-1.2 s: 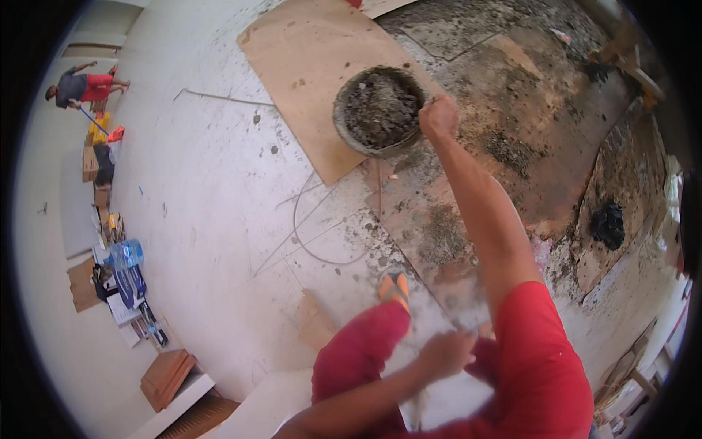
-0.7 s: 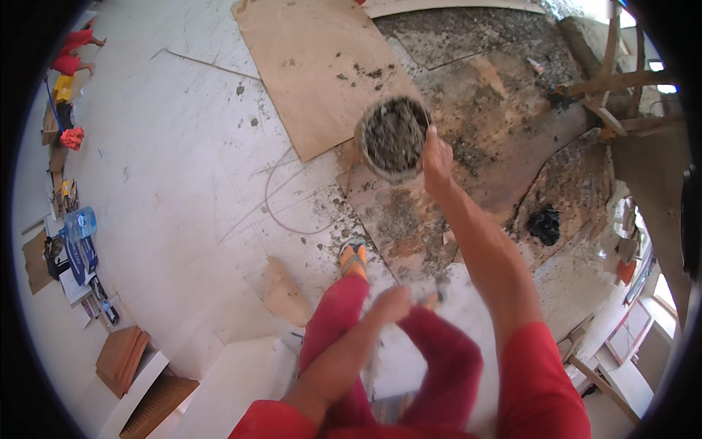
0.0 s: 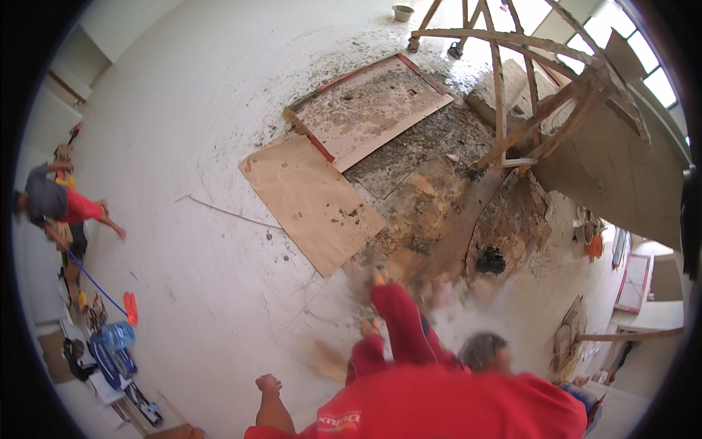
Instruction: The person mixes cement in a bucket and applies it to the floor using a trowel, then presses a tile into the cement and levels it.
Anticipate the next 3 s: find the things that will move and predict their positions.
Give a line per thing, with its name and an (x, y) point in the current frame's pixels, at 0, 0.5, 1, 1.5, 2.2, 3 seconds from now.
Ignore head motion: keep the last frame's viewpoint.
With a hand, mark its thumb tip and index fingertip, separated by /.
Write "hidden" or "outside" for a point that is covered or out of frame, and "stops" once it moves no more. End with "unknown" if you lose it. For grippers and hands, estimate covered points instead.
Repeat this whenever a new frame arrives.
black bucket of cement: (483, 353) (453, 288) (398, 176) (333, 134) (309, 60) (295, 33)
left hand: (268, 373)/(269, 374) (255, 231)/(256, 234) (187, 217)/(188, 222) (200, 148)/(203, 155) (191, 94)/(190, 95) (238, 2)/(238, 6)
right hand: (505, 340)/(498, 350) (476, 298)/(465, 304) (422, 169)/(418, 184) (365, 124)/(359, 139) (325, 54)/(323, 63) (303, 29)/(295, 38)

